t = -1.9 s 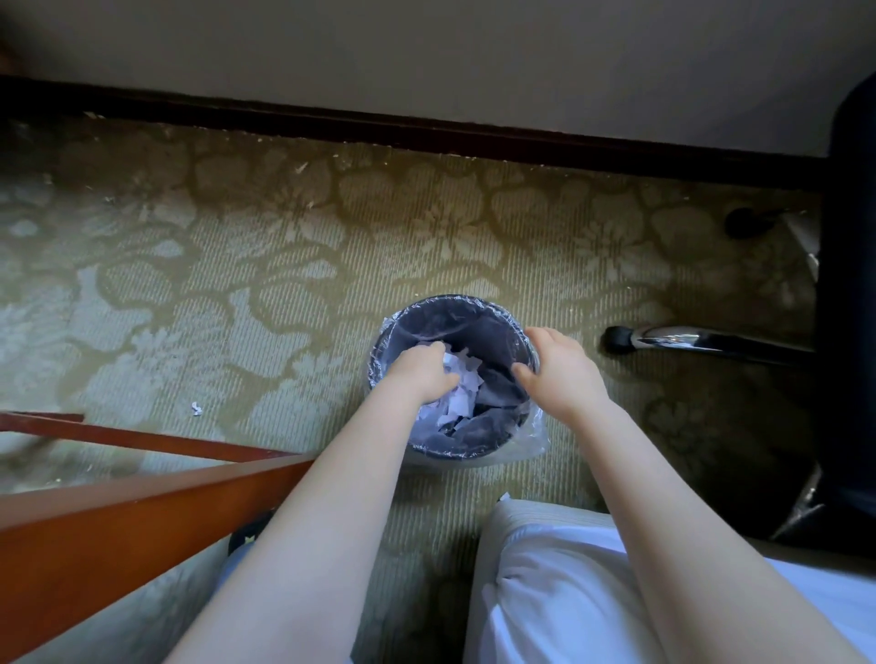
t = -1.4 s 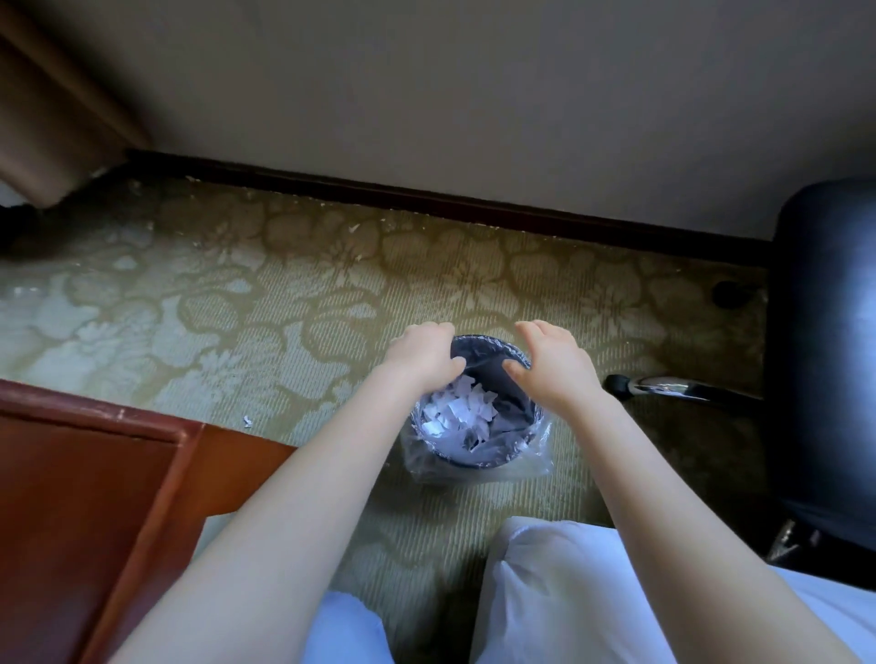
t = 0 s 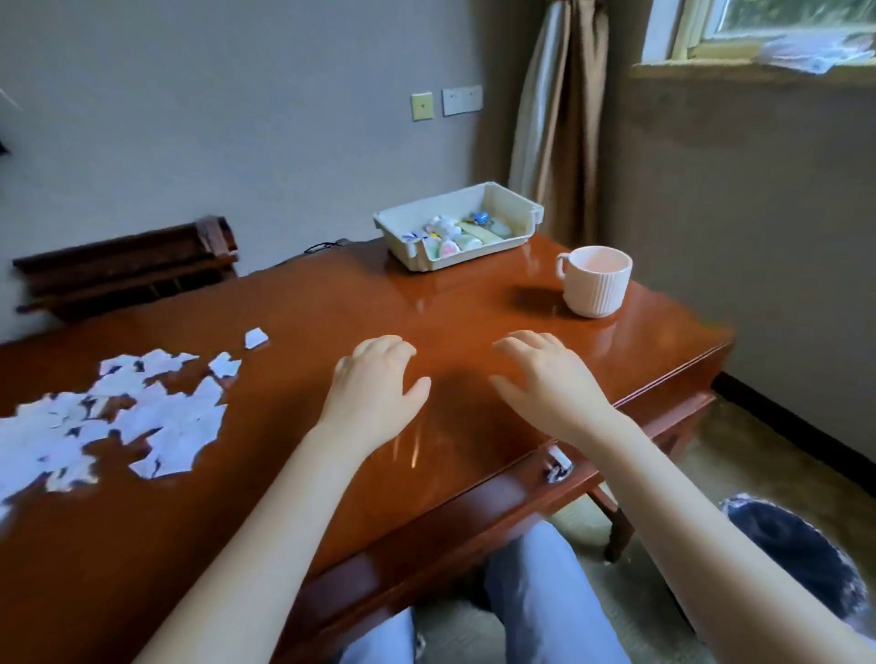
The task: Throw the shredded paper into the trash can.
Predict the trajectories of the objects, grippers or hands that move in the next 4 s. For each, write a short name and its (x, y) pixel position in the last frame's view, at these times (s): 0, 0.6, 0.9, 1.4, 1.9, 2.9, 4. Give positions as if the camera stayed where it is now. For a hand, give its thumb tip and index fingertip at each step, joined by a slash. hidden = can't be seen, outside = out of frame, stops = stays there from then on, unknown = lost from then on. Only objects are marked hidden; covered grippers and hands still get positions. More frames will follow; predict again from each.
handful of white paper scraps: hidden outside outside (11, 464) (22, 428) (457, 318) (768, 454)
handful of white paper scraps: (178, 424) (178, 424) (178, 424) (144, 420) (165, 374) (549, 316) (854, 496)
left hand: (431, 368)/(418, 338) (152, 429)/(140, 411) (63, 466)/(17, 441) (56, 458)/(51, 452) (19, 424)/(13, 410) (462, 307)/(462, 319) (766, 453)/(748, 462)
right hand: (491, 372)/(492, 340) (232, 413)/(225, 384) (113, 464)/(128, 386) (133, 421)/(153, 418) (147, 364)/(171, 376) (544, 294)/(552, 313) (854, 486)/(859, 509)

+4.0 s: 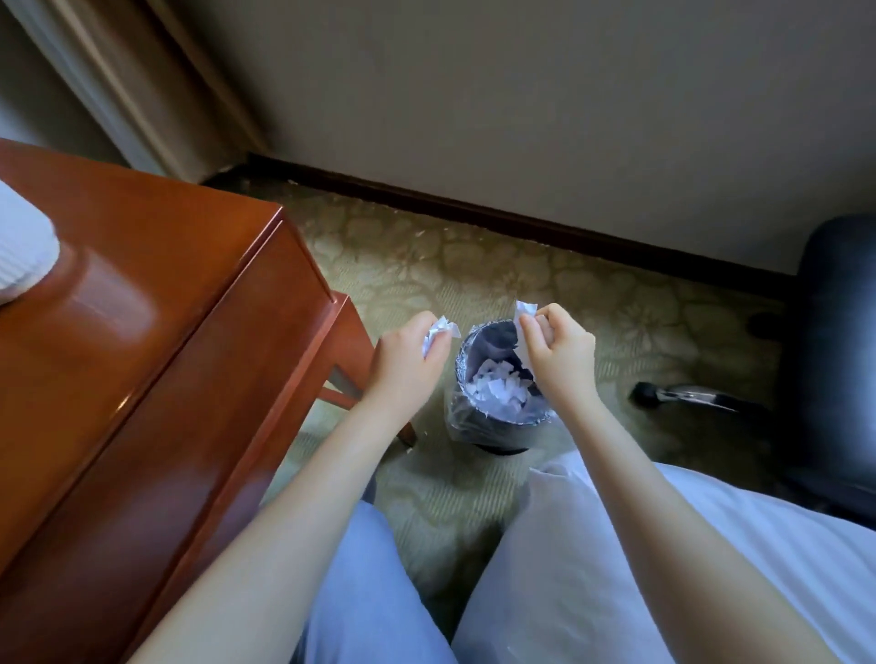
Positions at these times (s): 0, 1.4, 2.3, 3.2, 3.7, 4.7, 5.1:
handful of white paper scraps: (439, 333) (495, 328) (509, 362) hidden hidden hidden hidden
handful of white paper scraps: (528, 329) (512, 370) (512, 370) hidden hidden hidden hidden
left hand: (441, 328)/(428, 352) (490, 321)/(483, 328) (509, 325)/(495, 316) (319, 357)/(298, 314) outside unknown
right hand: (527, 314)/(537, 338) (537, 347)/(544, 328) (555, 347)/(562, 329) (438, 346)/(439, 288) outside unknown

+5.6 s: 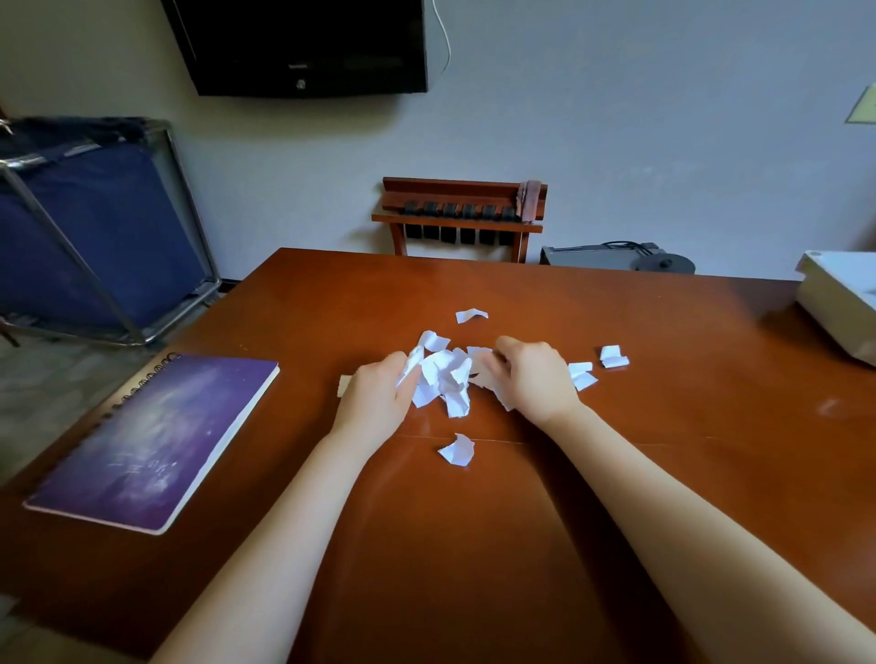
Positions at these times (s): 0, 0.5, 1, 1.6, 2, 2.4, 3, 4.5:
handful of white paper scraps: (411, 364) (441, 337) (650, 394) outside hidden outside outside outside
handful of white paper scraps: (493, 372) (576, 371) (824, 460) outside hidden hidden outside outside
left hand: (414, 364)/(405, 378) (447, 329)/(444, 356) (645, 369)/(650, 427) outside outside outside outside outside
right hand: (482, 348)/(508, 367) (557, 309)/(587, 357) (829, 363)/(851, 447) outside unknown

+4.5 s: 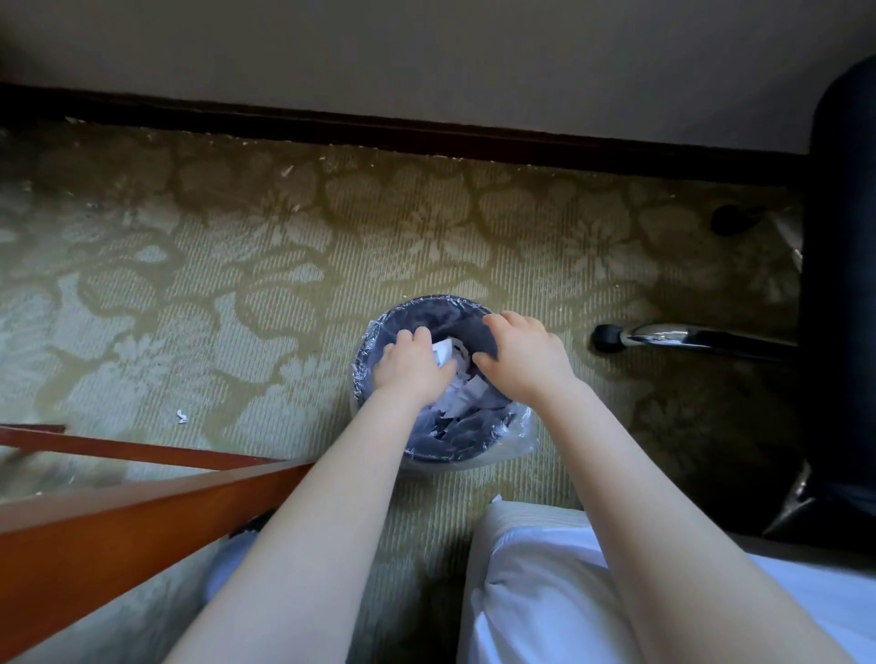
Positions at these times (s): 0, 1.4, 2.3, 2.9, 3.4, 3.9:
handful of white paper scraps: (442, 355) outside hidden hidden hidden hidden

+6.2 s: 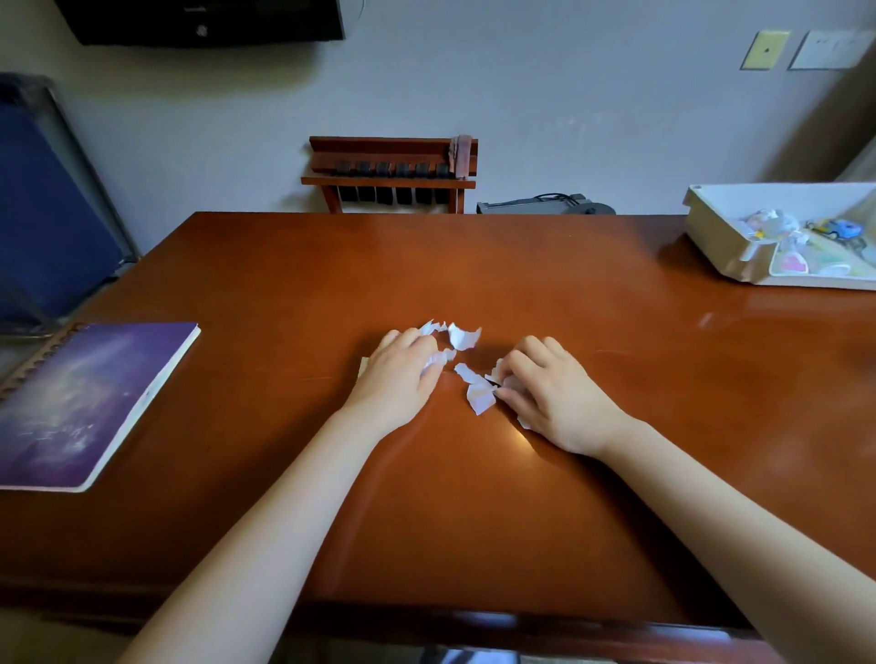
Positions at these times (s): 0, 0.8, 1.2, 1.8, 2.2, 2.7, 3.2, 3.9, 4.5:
handful of white paper scraps: (433, 349) (439, 296) (562, 291) outside outside outside outside outside outside
handful of white paper scraps: (508, 379) (577, 340) (707, 369) outside outside outside outside outside outside
left hand: (427, 343)/(427, 337) (448, 295)/(443, 334) (584, 287)/(562, 330) outside outside outside outside outside outside
right hand: (499, 385)/(506, 382) (555, 310)/(573, 329) (696, 325)/(709, 358) outside outside outside outside outside outside

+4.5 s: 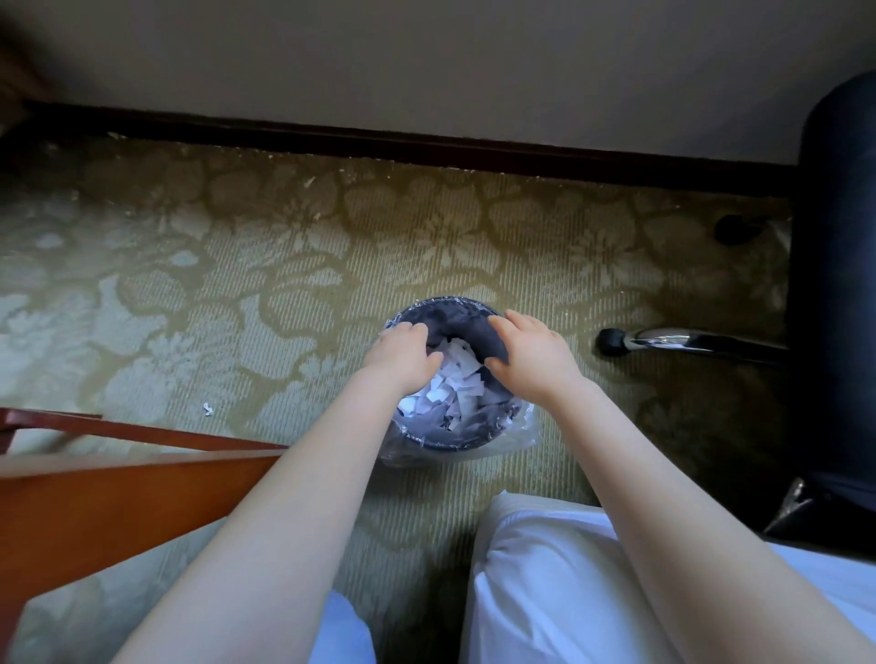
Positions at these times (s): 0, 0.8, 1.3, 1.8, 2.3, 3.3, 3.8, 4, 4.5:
left hand: (436, 349)/(418, 345) (226, 550)/(177, 431) unknown
right hand: (488, 354)/(492, 316) (394, 477)/(385, 328) unknown

